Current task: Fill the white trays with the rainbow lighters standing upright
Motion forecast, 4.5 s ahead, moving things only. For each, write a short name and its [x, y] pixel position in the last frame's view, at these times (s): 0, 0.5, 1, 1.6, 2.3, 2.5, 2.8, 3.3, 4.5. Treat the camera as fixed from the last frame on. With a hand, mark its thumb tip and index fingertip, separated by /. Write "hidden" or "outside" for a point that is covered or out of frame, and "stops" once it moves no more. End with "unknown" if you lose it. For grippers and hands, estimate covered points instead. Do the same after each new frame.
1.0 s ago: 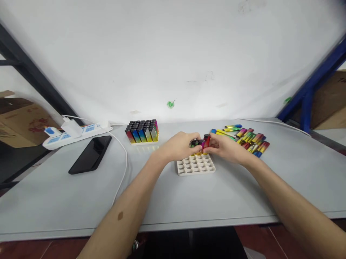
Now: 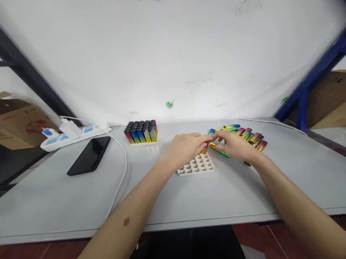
green and gold lighter: [218, 133] [218, 132] [215, 132] [222, 131] [221, 135] [217, 137] [225, 133] [227, 134] [218, 136]
left hand: [205, 143]/[211, 140] [205, 144]/[208, 137] [189, 156]/[182, 148] [189, 154]/[178, 155] [184, 152]/[180, 154] [183, 153]/[178, 155] [184, 152]/[178, 155] [183, 152]/[177, 155] [187, 155]/[186, 153]
right hand: [215, 146]/[210, 142] [211, 141]/[209, 139] [213, 137]/[210, 128] [220, 124]/[217, 125] [223, 121]/[219, 137] [218, 124]/[217, 135] [230, 117]/[223, 137] [225, 126]/[226, 137] [215, 133]/[216, 135]

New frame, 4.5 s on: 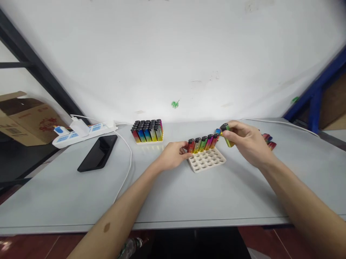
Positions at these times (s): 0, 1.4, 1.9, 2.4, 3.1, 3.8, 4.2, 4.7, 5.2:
green and gold lighter: [227, 135] [198, 150] [198, 151] [187, 147] stops
blue and gold lighter: [217, 132] [217, 132] [217, 132] [217, 132] [217, 132] [220, 140] [219, 138] [217, 134] [225, 136]
left hand: [193, 154]/[192, 153] [200, 157]/[195, 156] [199, 159]/[193, 156] [196, 156]/[191, 154] [190, 155]/[186, 152] stops
right hand: [223, 132]/[223, 134] [197, 153]/[200, 147] [201, 151]/[198, 146] [214, 136]/[211, 137] [216, 141]/[216, 135] [219, 143]/[218, 139] [215, 134]/[216, 142] [219, 129]/[217, 139] [224, 126]/[220, 142]

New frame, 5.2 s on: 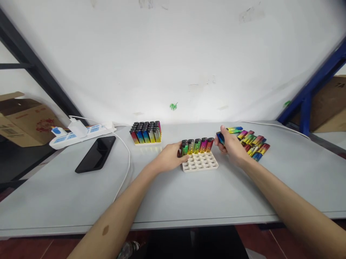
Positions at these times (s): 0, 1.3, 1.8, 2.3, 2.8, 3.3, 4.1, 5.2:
blue and gold lighter: [221, 137] [224, 137] [221, 132] [196, 148] [193, 147] [194, 146] [188, 147] [188, 147]
green and gold lighter: [232, 139] [232, 139] [232, 139] [232, 139] [232, 139] [232, 139] hidden [215, 140]
right hand: [221, 128]/[217, 143] [224, 128]/[222, 143] [222, 126]/[219, 130] [202, 148]/[203, 142] [199, 147]/[195, 140] [198, 146]/[195, 141] [217, 132]/[213, 127] [216, 138]/[221, 138]

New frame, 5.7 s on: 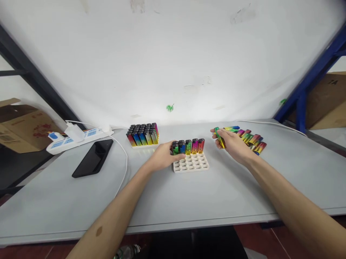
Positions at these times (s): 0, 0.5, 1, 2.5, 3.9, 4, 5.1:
green and gold lighter: [219, 137] [221, 138] [220, 138] [206, 144] [191, 149] [190, 149] [186, 148]
silver and gold lighter: hidden hidden hidden hidden [222, 136] [222, 136] [216, 138]
right hand: [216, 130]/[214, 133] [220, 124]/[218, 141] [216, 132]/[220, 145] [206, 140]/[207, 136] [194, 149]/[193, 145] [195, 149]/[193, 145] [218, 141]/[222, 135]

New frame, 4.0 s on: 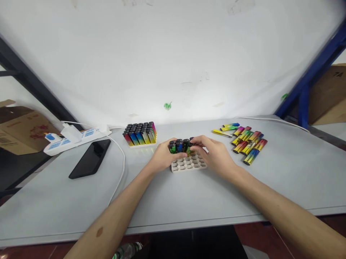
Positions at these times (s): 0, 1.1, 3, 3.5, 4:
right hand: [193, 148]/[191, 144] [217, 139]/[221, 133] unknown

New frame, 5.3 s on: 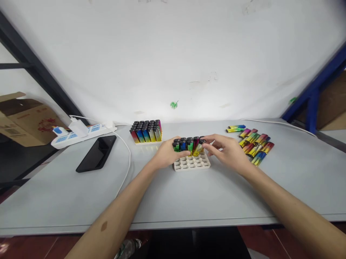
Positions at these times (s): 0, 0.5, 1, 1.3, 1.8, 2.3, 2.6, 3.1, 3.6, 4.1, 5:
green and gold lighter: [234, 130] [234, 130] [234, 130] [231, 130] [220, 142] [217, 141] [218, 135] [228, 135] [230, 134] [224, 137] [207, 145]
left hand: [191, 153]/[185, 147] [191, 153]/[184, 148] [190, 153]/[185, 148] [190, 153]/[184, 147] [191, 153]/[185, 146] [191, 151]/[184, 139] [189, 143]/[184, 136] [185, 136]/[185, 139] [190, 147]/[186, 139] stops
right hand: [204, 145]/[201, 142] [204, 145]/[201, 141] [206, 143]/[206, 140] [227, 132]/[228, 127] [218, 136]/[217, 137] [215, 144]/[216, 139] [219, 131]/[213, 139] [227, 123]/[226, 139] [227, 126]/[230, 138] [221, 130]/[223, 142] [208, 141]/[209, 139]

